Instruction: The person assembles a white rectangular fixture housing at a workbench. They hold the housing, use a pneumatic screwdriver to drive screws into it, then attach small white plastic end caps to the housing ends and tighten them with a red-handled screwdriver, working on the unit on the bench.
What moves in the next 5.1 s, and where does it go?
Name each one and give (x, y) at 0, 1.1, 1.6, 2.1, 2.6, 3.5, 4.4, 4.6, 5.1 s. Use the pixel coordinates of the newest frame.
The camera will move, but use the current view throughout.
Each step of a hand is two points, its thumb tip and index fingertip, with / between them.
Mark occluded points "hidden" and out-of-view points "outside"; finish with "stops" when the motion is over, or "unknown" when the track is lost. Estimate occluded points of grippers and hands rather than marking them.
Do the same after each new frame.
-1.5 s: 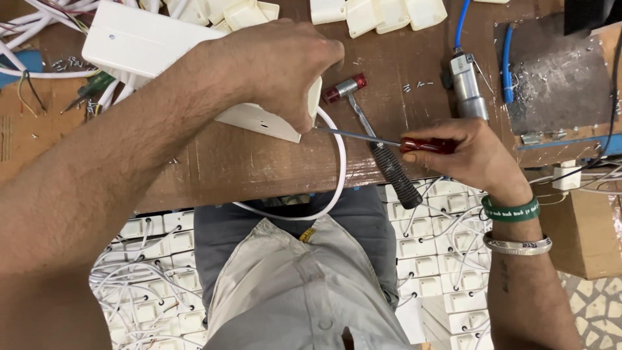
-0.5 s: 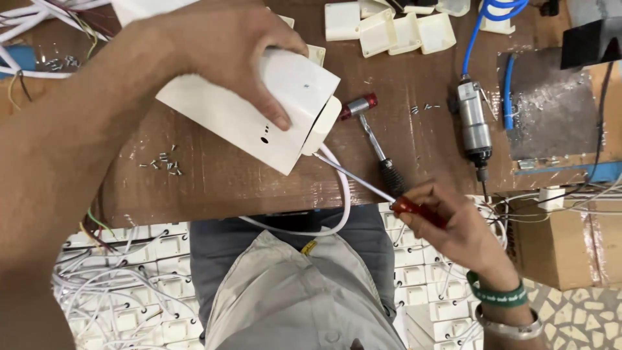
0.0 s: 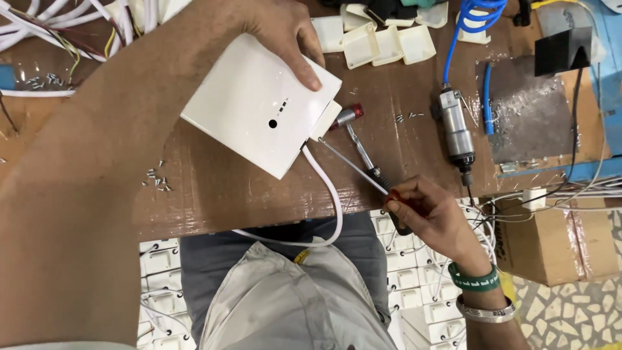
white rectangular fixture housing: (248, 92) (239, 83) (243, 77) (246, 83) (245, 78) stops
red-handled screwdriver: (384, 192) (381, 186) (384, 185) (386, 185) (388, 179) (389, 180) (388, 179) (387, 177) (388, 172)
left hand: (305, 92)/(319, 67) (208, 12)/(179, 12) (209, 8)/(181, 2) (213, 7)/(186, 7) (212, 5)/(183, 5) (215, 8)/outside (210, 5)/(185, 7) (209, 6)/(180, 1) (209, 2)/outside
right hand: (391, 209)/(393, 201) (400, 205)/(392, 208) (402, 186)/(392, 207) (402, 193)/(391, 205) (404, 193)/(399, 192) (401, 201)/(406, 193) (398, 202)/(403, 193) (401, 189)/(398, 194) (402, 185)/(408, 194)

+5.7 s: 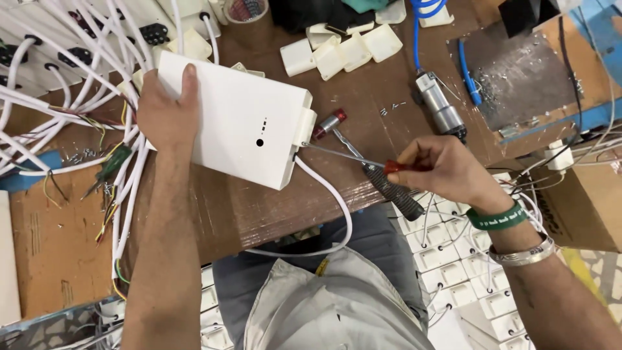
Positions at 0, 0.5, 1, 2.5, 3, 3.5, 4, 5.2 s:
red-handled screwdriver: (379, 165) (377, 167) (373, 175) (383, 154) (380, 145) (382, 147) (382, 153) (385, 140)
left hand: (189, 71)/(165, 77) (188, 73)/(164, 81) (187, 76)/(160, 83) (190, 77)/(168, 79) (187, 79)/(165, 81) (187, 79)/(163, 78) (192, 77)/(160, 79) (286, 125)/(285, 76)
right hand: (395, 182)/(397, 174) (391, 179)/(391, 175) (384, 186)/(391, 188) (393, 170)/(397, 156) (391, 160)/(397, 145) (392, 159)/(395, 153) (391, 165)/(396, 162) (399, 153)/(403, 145)

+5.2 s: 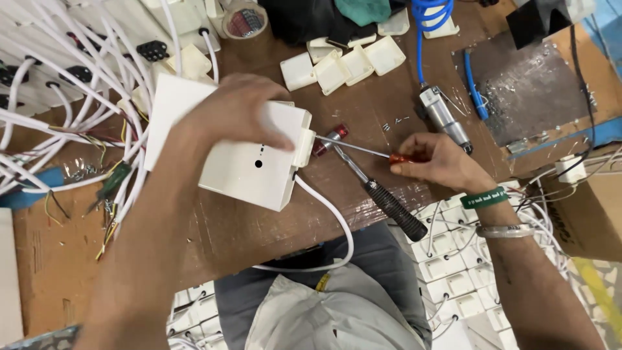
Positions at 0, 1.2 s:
white rectangular fixture housing: (229, 142) (158, 187)
red-handled screwdriver: (384, 156) (365, 192)
left hand: (282, 143)/(281, 94) (270, 228)/(247, 170)
right hand: (398, 169)/(402, 160) (385, 203)/(386, 184)

